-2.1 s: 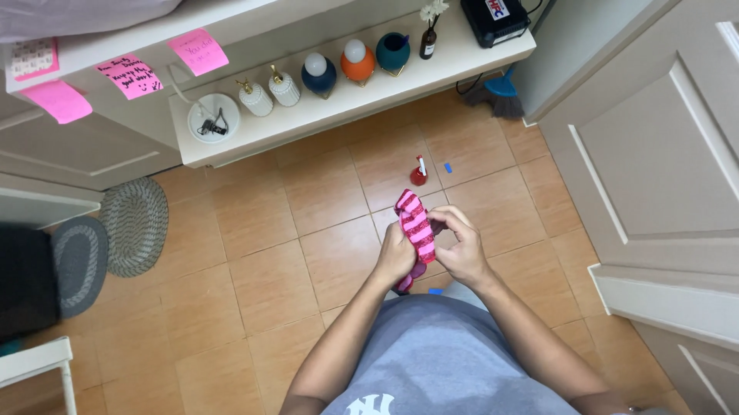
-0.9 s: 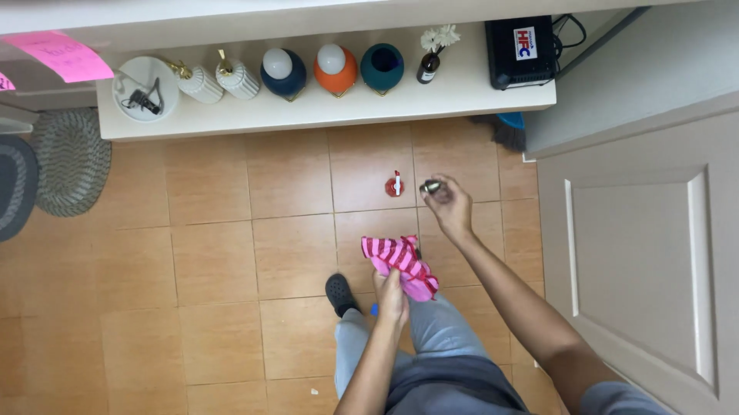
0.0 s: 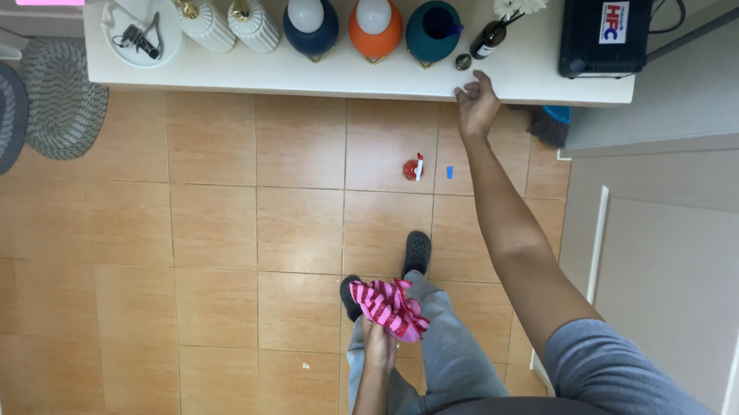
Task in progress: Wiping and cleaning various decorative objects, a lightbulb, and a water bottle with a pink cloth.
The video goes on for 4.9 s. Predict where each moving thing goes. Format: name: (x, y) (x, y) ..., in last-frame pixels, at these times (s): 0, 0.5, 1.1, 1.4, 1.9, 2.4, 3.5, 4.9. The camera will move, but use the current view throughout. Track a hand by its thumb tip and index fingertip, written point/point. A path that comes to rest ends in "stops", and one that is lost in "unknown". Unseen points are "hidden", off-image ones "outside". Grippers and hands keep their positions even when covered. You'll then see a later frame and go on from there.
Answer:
pink striped cloth: (390, 307) (359, 334) (276, 381) outside outside outside outside outside
left hand: (385, 303)/(388, 290) (359, 354)/(358, 317) (264, 401)/(282, 362) outside/(209, 411) outside outside outside outside
right hand: (481, 79)/(475, 70) (476, 309)/(478, 300) (375, 373)/(390, 351) (255, 389)/(251, 382) outside outside outside outside

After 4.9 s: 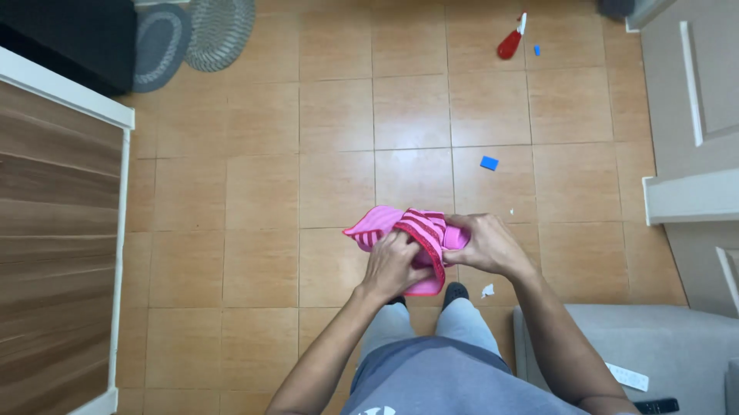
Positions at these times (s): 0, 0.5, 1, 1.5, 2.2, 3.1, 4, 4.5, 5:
pink striped cloth: (406, 236) (453, 206) (489, 31) outside outside outside outside outside outside
pink water bottle: (448, 237) (487, 166) outside outside outside hidden outside outside outside
left hand: (435, 270)/(432, 242) (484, 226)/(480, 130) (556, 57)/outside outside outside outside outside outside outside
right hand: (445, 258)/(445, 222) (476, 201)/(472, 129) outside outside outside outside outside outside outside

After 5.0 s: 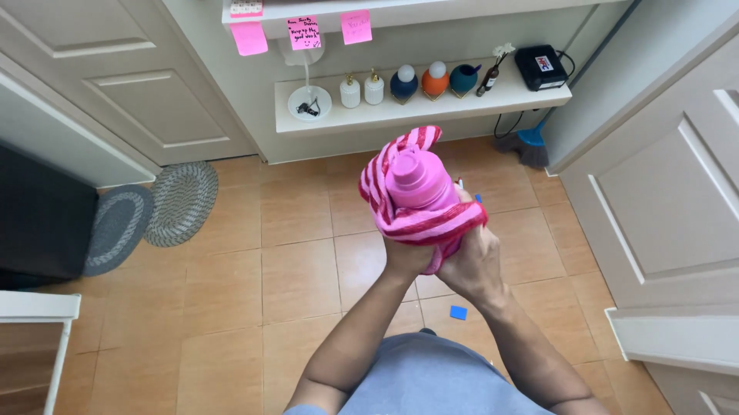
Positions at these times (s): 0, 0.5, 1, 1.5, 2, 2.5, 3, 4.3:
pink striped cloth: (416, 219) (381, 235) (346, 234) (351, 303) (414, 262) (460, 251) (416, 251) (423, 210)
pink water bottle: (425, 202) (406, 222) (350, 206) (356, 269) (455, 220) (477, 226) (427, 222) (405, 258)
left hand: (443, 218)/(423, 189) (410, 229)/(412, 177) (365, 236)/(360, 200) (346, 292)/(384, 250) (398, 222)/(415, 220) (490, 261)/(487, 217) (447, 257)/(448, 220) (373, 205)/(398, 173)
right hand: (422, 242)/(457, 192) (424, 289)/(429, 195) (344, 263)/(381, 207) (354, 268)/(372, 203) (436, 226)/(512, 196) (472, 223)/(490, 161) (448, 248)/(446, 177) (446, 319)/(393, 287)

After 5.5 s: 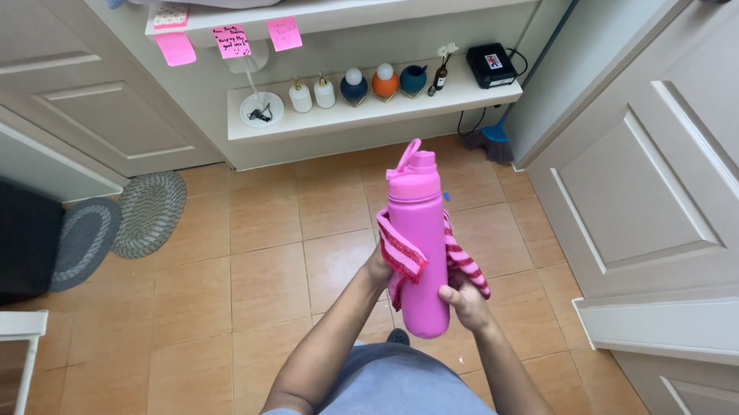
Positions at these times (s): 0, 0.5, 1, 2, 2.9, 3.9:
pink striped cloth: (404, 254) (402, 279) (323, 273) (290, 255) (388, 250) (468, 161)
pink water bottle: (419, 244) (420, 271) (336, 270) (277, 208) (406, 221) (501, 110)
left hand: (411, 256)/(435, 217) (429, 279)/(448, 244) (336, 268)/(376, 235) (268, 213)/(295, 211) (398, 263)/(415, 217) (456, 131)/(481, 136)
right hand: (451, 294)/(430, 260) (438, 265)/(444, 199) (331, 256)/(350, 171) (287, 195)/(340, 170) (420, 209)/(439, 180) (487, 128)/(527, 93)

